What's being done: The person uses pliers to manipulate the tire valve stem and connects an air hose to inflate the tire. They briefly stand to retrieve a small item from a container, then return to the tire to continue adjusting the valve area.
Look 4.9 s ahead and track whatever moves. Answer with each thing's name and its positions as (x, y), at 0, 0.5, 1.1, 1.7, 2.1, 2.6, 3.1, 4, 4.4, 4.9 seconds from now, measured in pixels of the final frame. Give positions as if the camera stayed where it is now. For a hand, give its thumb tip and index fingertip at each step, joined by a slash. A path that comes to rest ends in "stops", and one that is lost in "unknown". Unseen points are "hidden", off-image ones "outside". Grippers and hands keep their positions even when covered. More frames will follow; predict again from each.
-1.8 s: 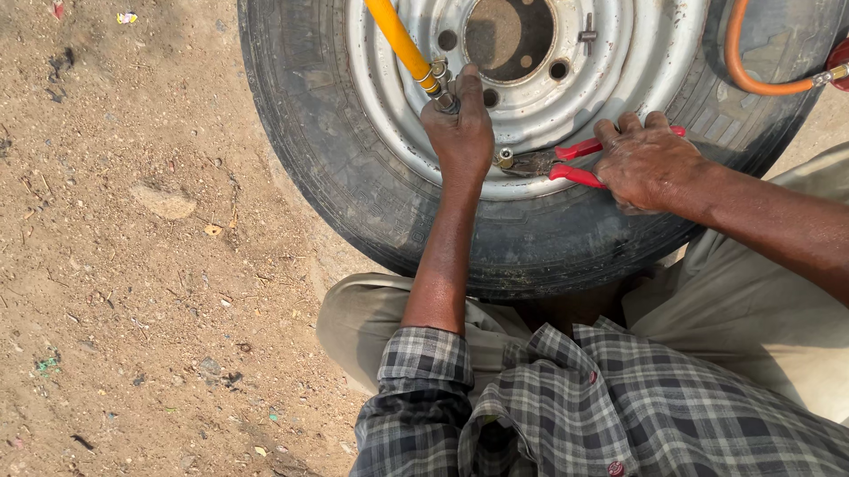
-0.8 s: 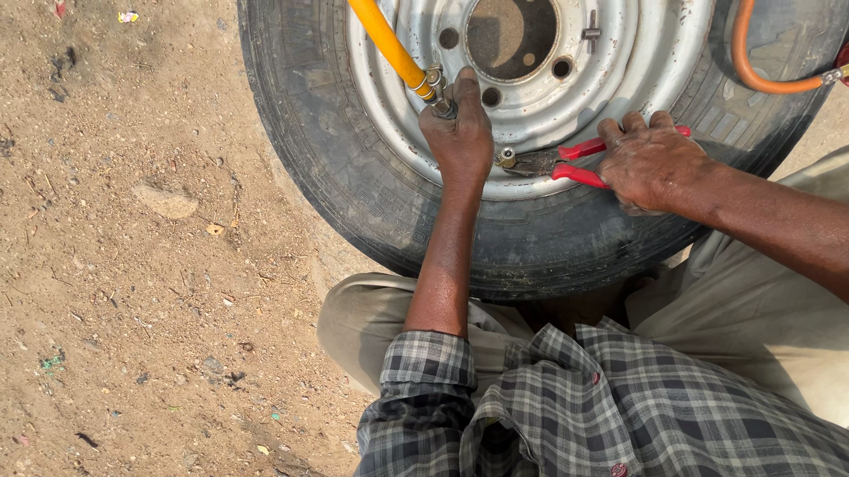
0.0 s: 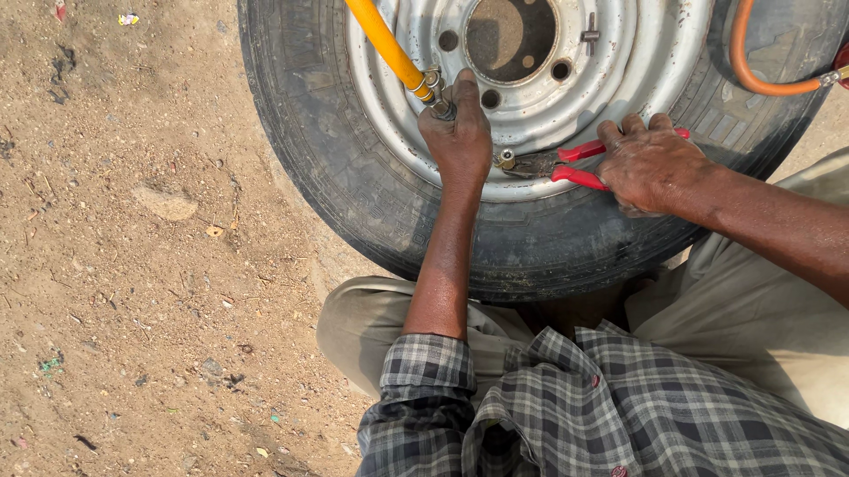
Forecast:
yellow air hose with metal nozzle: (397, 60) (397, 63) (402, 61) (404, 61) (396, 61) (393, 57) (390, 56) (436, 44) (418, 42) (432, 47)
left hand: (466, 78)/(485, 106) (463, 77)/(481, 114) (468, 81)/(484, 116) (469, 82)/(486, 114) (467, 78)/(484, 112) (468, 79)/(486, 106) (465, 78)/(482, 112) (488, 70)/(503, 96) (479, 61)/(495, 95) (483, 62)/(495, 93)

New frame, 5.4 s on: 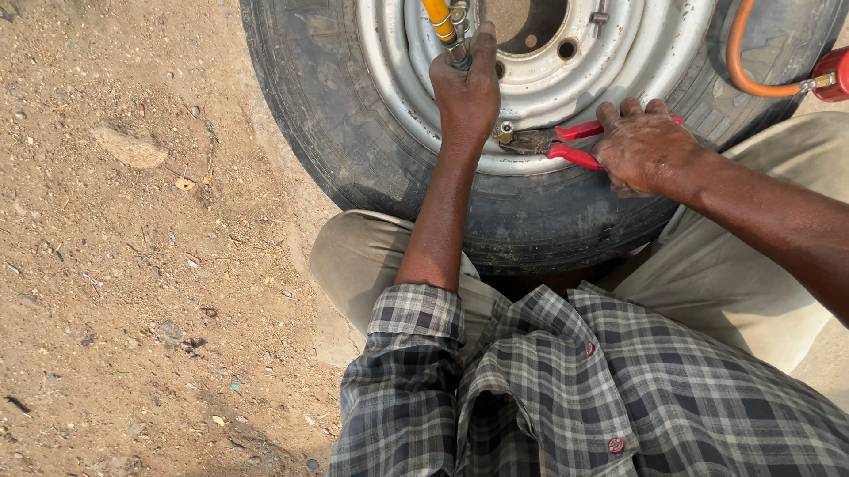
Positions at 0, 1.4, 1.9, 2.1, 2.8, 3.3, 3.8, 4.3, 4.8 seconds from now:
yellow air hose with metal nozzle: (440, 17) (470, 17) outside outside outside outside stops
left hand: (487, 35)/(497, 69) (504, 20)/(509, 60) (486, 28)/(497, 63) stops
right hand: (626, 190)/(622, 178) (618, 181)/(618, 172) (624, 169)/(616, 168) (627, 169)/(619, 167) stops

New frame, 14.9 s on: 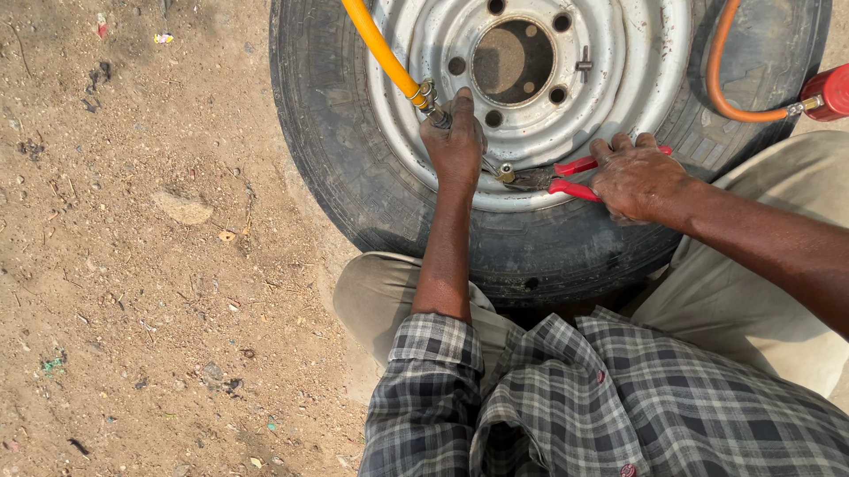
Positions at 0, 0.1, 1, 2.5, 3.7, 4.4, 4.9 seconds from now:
yellow air hose with metal nozzle: (391, 65) (390, 64) (385, 66) (438, 57) (403, 64) stops
left hand: (465, 93)/(478, 118) (465, 92)/(478, 119) (461, 94)/(474, 119) (484, 87)/(494, 112) (469, 91)/(481, 115) stops

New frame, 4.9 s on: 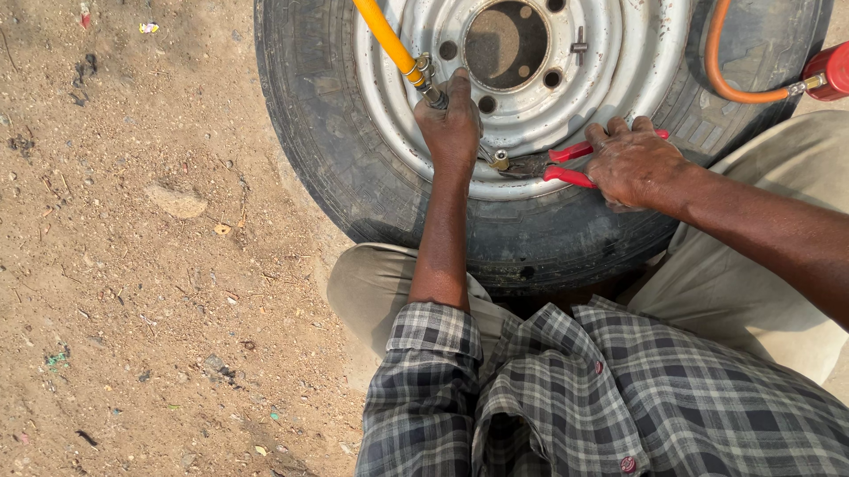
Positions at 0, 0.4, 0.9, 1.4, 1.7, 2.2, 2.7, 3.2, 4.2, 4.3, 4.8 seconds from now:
yellow air hose with metal nozzle: (394, 48) (395, 46) (389, 46) (389, 45) (389, 43) (376, 49) (386, 42) (385, 41) (387, 45) (387, 44) (381, 39)

